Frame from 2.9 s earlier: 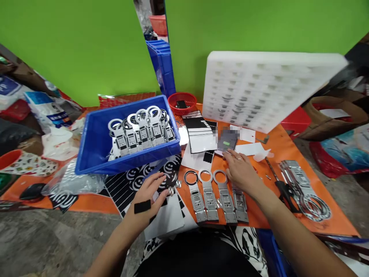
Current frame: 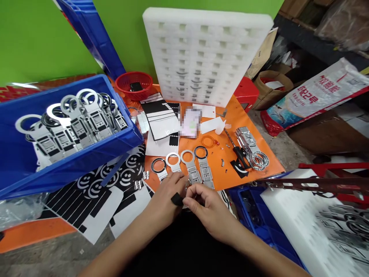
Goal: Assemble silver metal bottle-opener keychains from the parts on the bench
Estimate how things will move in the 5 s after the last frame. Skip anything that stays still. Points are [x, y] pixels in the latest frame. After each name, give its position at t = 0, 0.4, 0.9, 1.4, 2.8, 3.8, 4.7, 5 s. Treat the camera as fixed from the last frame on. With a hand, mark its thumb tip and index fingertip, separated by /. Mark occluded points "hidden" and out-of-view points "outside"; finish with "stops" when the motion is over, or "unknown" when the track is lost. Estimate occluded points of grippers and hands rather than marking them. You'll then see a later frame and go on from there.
black adhesive pad strip: [177, 199] [191, 189] [190, 189] [185, 180] hidden hidden hidden hidden
black square adhesive pad: hidden [160, 221] [160, 217] [166, 211] hidden hidden hidden hidden
left hand: [182, 194]/[193, 180] [193, 199]/[192, 199] [195, 191]/[194, 206] [190, 183]/[191, 189] [200, 198]/[207, 199] [188, 204]/[188, 214] [188, 207]/[189, 215] [188, 207]/[191, 211]
right hand: [185, 197]/[189, 202] [192, 186]/[196, 191] [194, 189]/[197, 194] [209, 189]/[211, 195] [211, 176]/[216, 180] [199, 182]/[200, 188] stops

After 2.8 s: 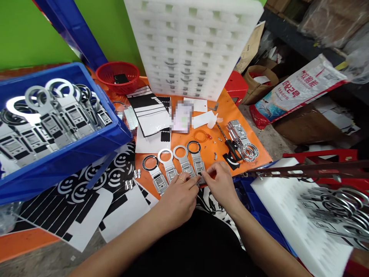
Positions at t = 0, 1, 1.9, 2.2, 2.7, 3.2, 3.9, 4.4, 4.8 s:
black square adhesive pad: hidden hidden hidden hidden hidden hidden hidden [151, 231] [146, 246]
left hand: [195, 193]/[201, 194] [183, 200]/[183, 211] [182, 203]/[184, 211] [182, 203]/[186, 207] [184, 203]/[189, 201] [184, 203]/[190, 198] [184, 203]/[190, 200] [174, 200]/[184, 192] [162, 208]/[173, 183]
right hand: [204, 171]/[210, 175] [192, 177]/[194, 184] [192, 176]/[195, 183] [193, 176]/[196, 183] [194, 176]/[195, 181] [193, 176]/[195, 180] [196, 172]/[206, 174] [187, 178]/[189, 181] [178, 195]/[179, 201]

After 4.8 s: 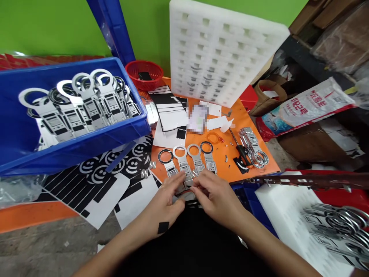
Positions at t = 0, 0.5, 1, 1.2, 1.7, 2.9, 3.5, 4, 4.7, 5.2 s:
black square adhesive pad: [163, 227] hidden hidden hidden hidden hidden [72, 220] outside hidden hidden
left hand: [178, 196]/[189, 175] [172, 197]/[187, 186] [171, 196]/[186, 185] [171, 196]/[186, 184] [173, 194]/[187, 182] [126, 166]/[129, 164] [100, 182]/[104, 183] [120, 236]/[115, 251] [124, 209]/[130, 198] [129, 202]/[134, 192]
right hand: [196, 185]/[196, 190] [190, 176]/[192, 183] [190, 176]/[193, 183] [190, 176]/[194, 183] [191, 173]/[200, 177] [184, 178]/[183, 180] [181, 167]/[179, 169] [143, 189]/[140, 191] [140, 185]/[139, 187] [137, 192]/[136, 193]

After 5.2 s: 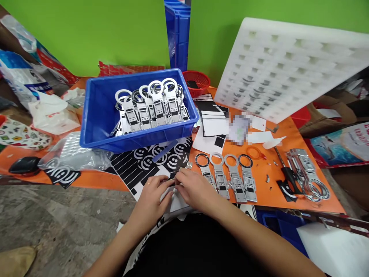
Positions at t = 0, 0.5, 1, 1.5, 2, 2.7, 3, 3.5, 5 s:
white backing sheet with black stickers: [176, 199] [176, 199] [176, 199] [176, 199] [176, 199] [176, 199] [176, 199] [176, 191] [174, 196]
black square adhesive pad: hidden hidden hidden hidden hidden hidden [128, 247] [130, 223] [128, 242]
left hand: [170, 190]/[175, 184] [199, 198]/[209, 187] [195, 198]/[209, 193] [194, 199]/[210, 191] [195, 198]/[210, 191] [180, 206]/[191, 203] [158, 224]/[159, 224] [161, 202]/[157, 190] [161, 220]/[166, 217]
right hand: [179, 184]/[177, 185] [217, 192]/[219, 198] [214, 184]/[218, 194] [214, 185]/[217, 194] [215, 184]/[218, 194] [213, 185]/[223, 191] [182, 195]/[185, 197] [159, 194]/[160, 191] [204, 190]/[198, 192]

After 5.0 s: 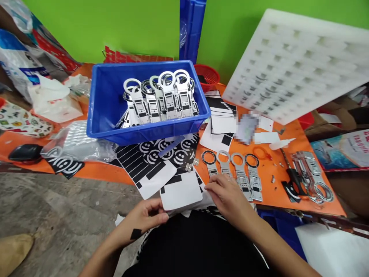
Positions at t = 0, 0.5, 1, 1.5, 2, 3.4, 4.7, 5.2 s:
white backing sheet with black stickers: [181, 191] [175, 169] [175, 170] [184, 182] [172, 188] stops
black square adhesive pad: [136, 234] hidden hidden hidden hidden hidden [238, 204] hidden
left hand: [169, 214]/[173, 212] [185, 193]/[193, 180] [188, 196]/[194, 181] [205, 200]/[214, 199] [253, 202]/[262, 207] [253, 194]/[256, 191] [248, 181]/[252, 187] [243, 185]/[247, 188]
right hand: [212, 187]/[206, 188] [203, 188]/[201, 188] [204, 188]/[201, 191] [217, 200]/[215, 204] [264, 205]/[261, 204] [261, 170]/[261, 175] [261, 184]/[257, 186] [250, 169]/[250, 174]

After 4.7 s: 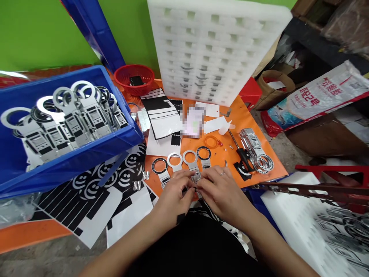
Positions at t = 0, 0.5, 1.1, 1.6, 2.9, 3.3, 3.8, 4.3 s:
black square adhesive pad: [181, 219] hidden hidden hidden [154, 229] hidden hidden hidden
left hand: [192, 186]/[196, 191] [190, 191]/[195, 192] [189, 192]/[194, 191] [189, 193]/[194, 191] [164, 194]/[172, 175] [169, 198]/[180, 187] stops
right hand: [201, 187]/[199, 190] [198, 169]/[200, 174] [199, 169]/[200, 175] [204, 165]/[207, 167] [183, 176]/[184, 180] [181, 173]/[182, 178] [182, 173]/[182, 178] [188, 170]/[185, 169]

